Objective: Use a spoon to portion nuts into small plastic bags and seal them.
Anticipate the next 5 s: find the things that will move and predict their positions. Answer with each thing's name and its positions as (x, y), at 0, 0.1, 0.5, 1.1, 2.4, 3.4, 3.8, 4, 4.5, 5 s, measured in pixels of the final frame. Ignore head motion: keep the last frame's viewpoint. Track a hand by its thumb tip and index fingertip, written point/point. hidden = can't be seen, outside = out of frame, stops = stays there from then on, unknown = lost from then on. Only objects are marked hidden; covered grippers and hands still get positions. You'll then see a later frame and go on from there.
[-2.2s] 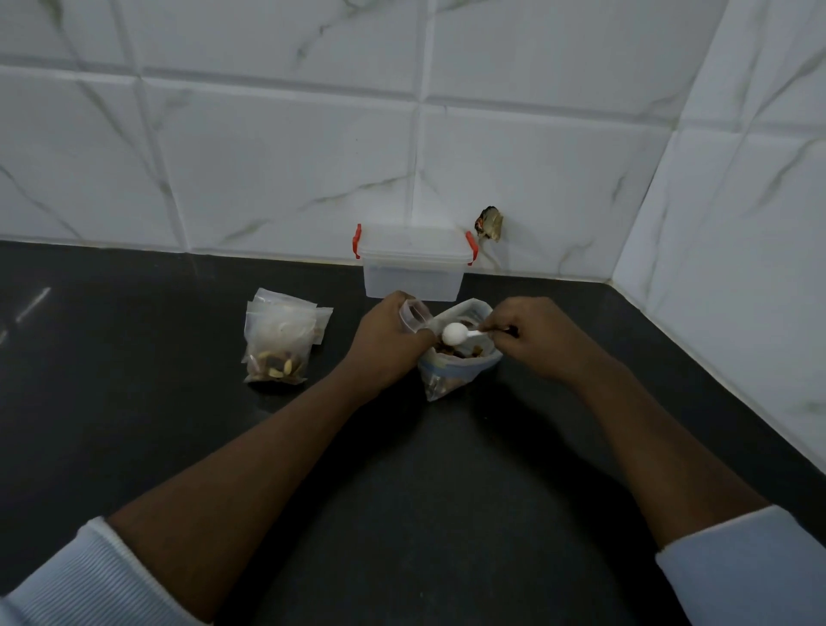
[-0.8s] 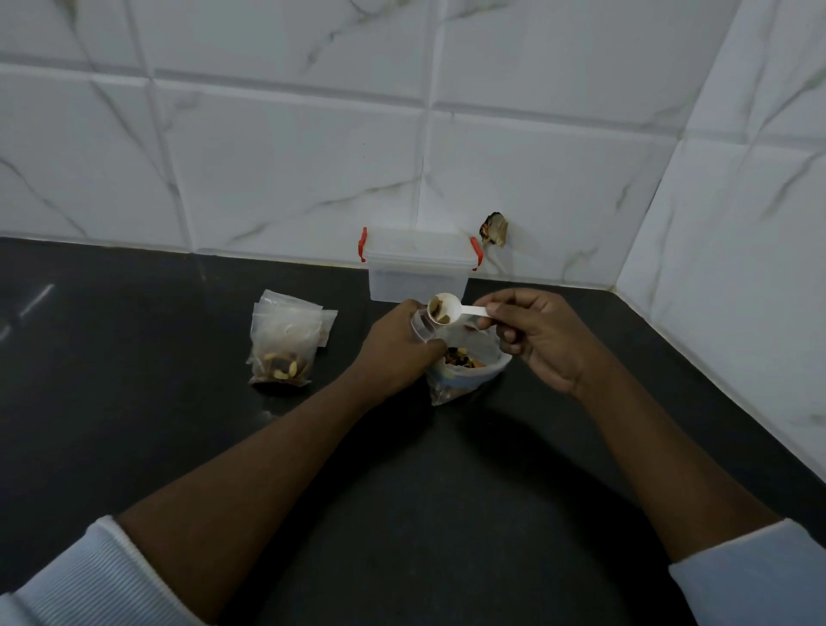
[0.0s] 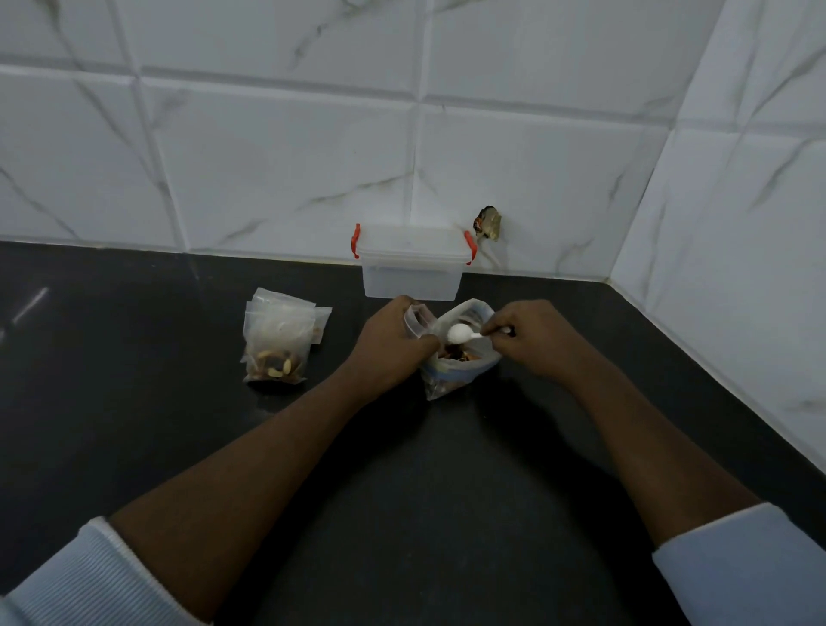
white plastic measuring spoon: (472, 334) (479, 334) (468, 341) (439, 319) (489, 321) (474, 342) (465, 308) (442, 319) (473, 324) (478, 356)
right hand: (493, 337)/(478, 331) (500, 335)/(485, 333) (492, 329)/(480, 334) (474, 319)/(459, 310) (507, 318)/(492, 318) (498, 330)/(488, 334) (496, 309)/(485, 305) (475, 321)/(463, 313) (501, 324)/(483, 319) (504, 352)/(485, 350)

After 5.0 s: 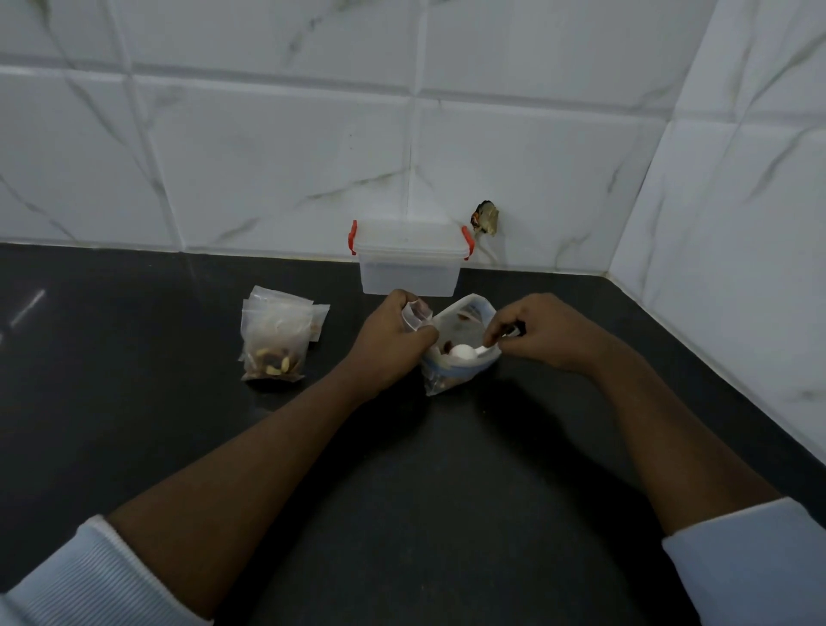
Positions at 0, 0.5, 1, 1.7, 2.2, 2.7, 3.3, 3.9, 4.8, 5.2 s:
white plastic measuring spoon: (476, 351) (466, 334) (488, 324) (491, 327) (467, 333) (441, 310) (469, 304) (456, 329) (479, 321) (467, 337)
right hand: (502, 346)/(483, 345) (493, 334)/(473, 330) (502, 322)/(488, 322) (503, 322)/(492, 323) (492, 324)/(480, 325) (475, 312)/(464, 304) (494, 313)/(483, 304) (479, 338)/(460, 329) (498, 323)/(483, 318) (488, 328)/(473, 327)

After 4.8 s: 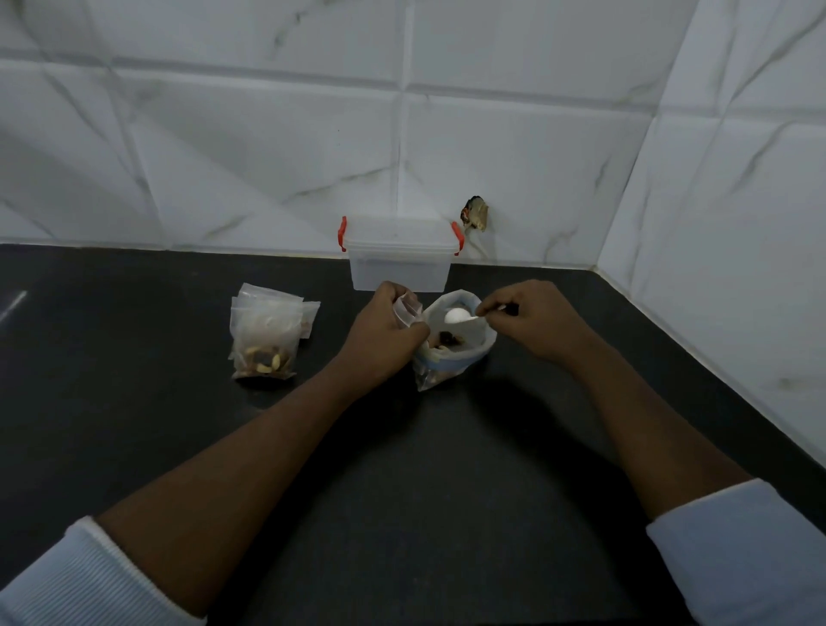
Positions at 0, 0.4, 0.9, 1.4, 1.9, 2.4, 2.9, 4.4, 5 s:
white plastic measuring spoon: (470, 316) (457, 332) (464, 315) (429, 305) (461, 314) (450, 336) (470, 339) (442, 340) (440, 345)
small clear zip bag: (408, 311) (410, 316) (410, 316) (409, 317) (408, 309) (406, 308) (421, 323) (402, 299) (404, 300)
left hand: (424, 324)/(417, 298) (428, 330)/(422, 305) (427, 327)/(422, 304) (431, 329)/(418, 298) (425, 320)/(417, 296) (423, 317)/(417, 296) (438, 337)/(434, 309) (424, 309)/(415, 284) (422, 307)/(415, 286)
right hand: (488, 318)/(473, 313) (478, 323)/(464, 322) (489, 309)/(478, 311) (463, 311)/(449, 301) (489, 314)/(470, 309) (477, 336)/(455, 333) (487, 323)/(475, 330) (476, 341)/(455, 337) (475, 343)/(448, 340)

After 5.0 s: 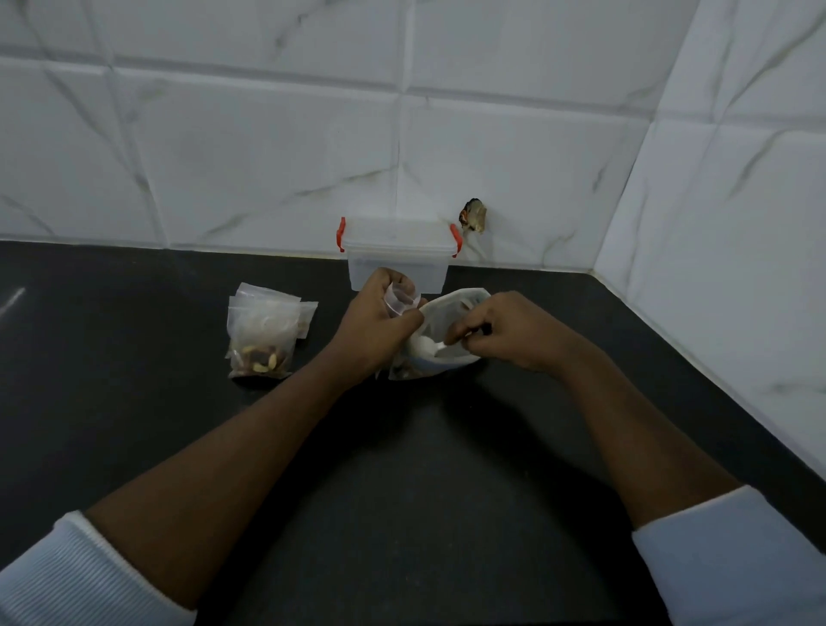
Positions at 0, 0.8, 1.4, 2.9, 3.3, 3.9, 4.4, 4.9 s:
white plastic measuring spoon: (436, 346) (465, 342) (463, 314) (445, 340) (432, 349) (448, 341) (481, 329) (471, 325)
small clear zip bag: (401, 301) (409, 322) (409, 321) (403, 306) (401, 300) (405, 311) (415, 326) (409, 321)
left hand: (419, 308)/(412, 287) (428, 339)/(426, 310) (435, 336)/(426, 305) (421, 316)/(418, 292) (421, 305)/(415, 286) (421, 320)/(419, 304) (435, 337)/(430, 313) (431, 329)/(424, 307)
right hand: (471, 344)/(445, 342) (483, 328)/(469, 334) (488, 310)/(474, 310) (483, 338)/(455, 334) (466, 347)/(435, 345) (487, 338)/(455, 338) (511, 324)/(487, 324) (492, 328)/(474, 329)

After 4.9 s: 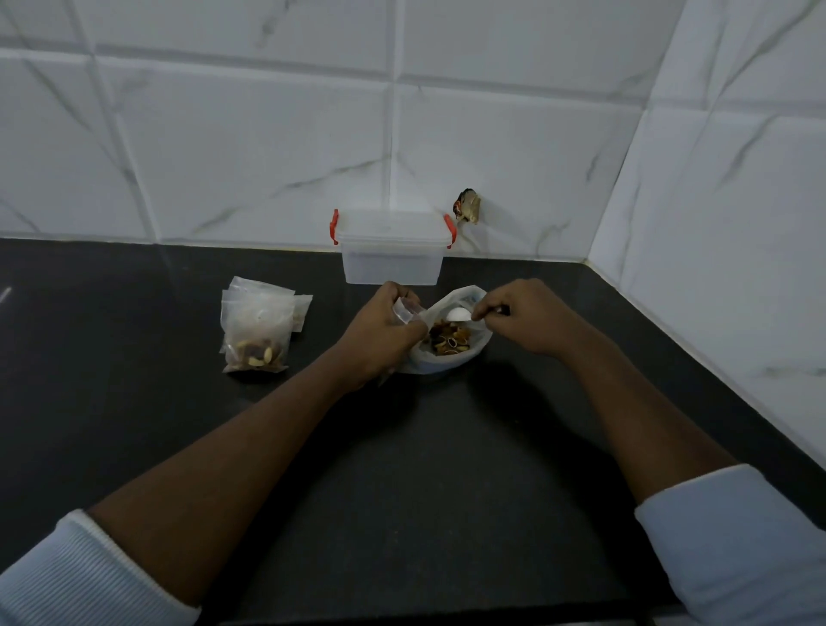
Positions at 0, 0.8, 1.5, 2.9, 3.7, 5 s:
white plastic measuring spoon: (467, 315) (462, 329) (461, 330) (428, 312) (469, 313) (464, 301)
right hand: (488, 318)/(470, 319) (484, 318)/(474, 325) (481, 322)/(469, 326) (463, 325)/(444, 309) (485, 317)/(469, 314) (490, 301)/(472, 300)

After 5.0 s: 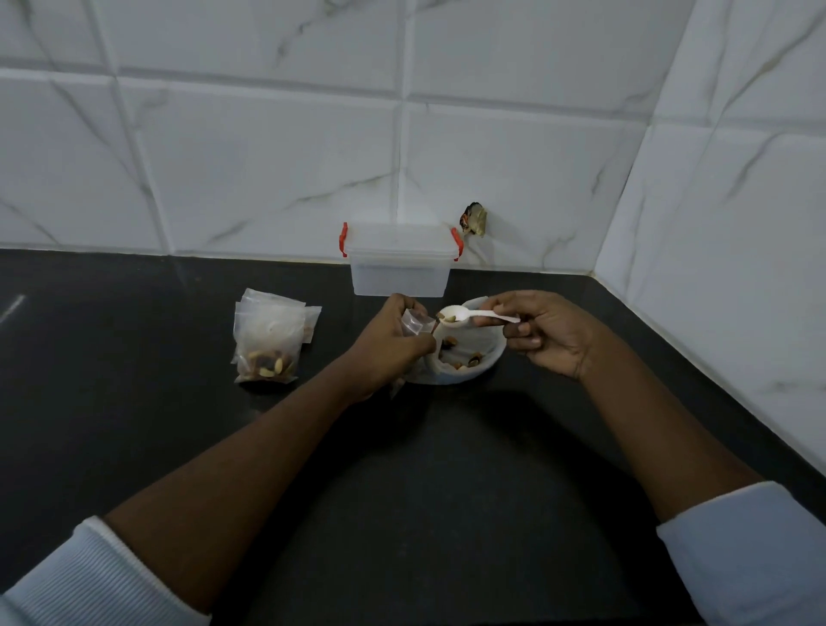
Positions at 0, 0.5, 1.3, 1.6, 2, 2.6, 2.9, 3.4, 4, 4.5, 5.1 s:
white plastic measuring spoon: (471, 314) (440, 326) (462, 340) (466, 349) (480, 345) (463, 349) (474, 326) (436, 316) (477, 333) (487, 320) hidden
left hand: (437, 337)/(428, 311) (437, 340)/(427, 308) (434, 334)/(428, 306) (434, 336)/(428, 305) (438, 342)/(431, 311) (435, 341)/(427, 313) (435, 334)/(426, 306) (437, 336)/(427, 303) (439, 327)/(413, 299) (422, 278)/(417, 280) (359, 259)/(391, 280)
right hand: (496, 314)/(479, 312) (470, 339)/(452, 327) (484, 338)/(464, 336) (485, 339)/(470, 344) (491, 332)/(482, 340) (478, 342)/(468, 347) (494, 322)/(480, 322) (465, 321)/(450, 311) (499, 329)/(480, 327) (493, 321)/(482, 318) (444, 319)/(435, 312)

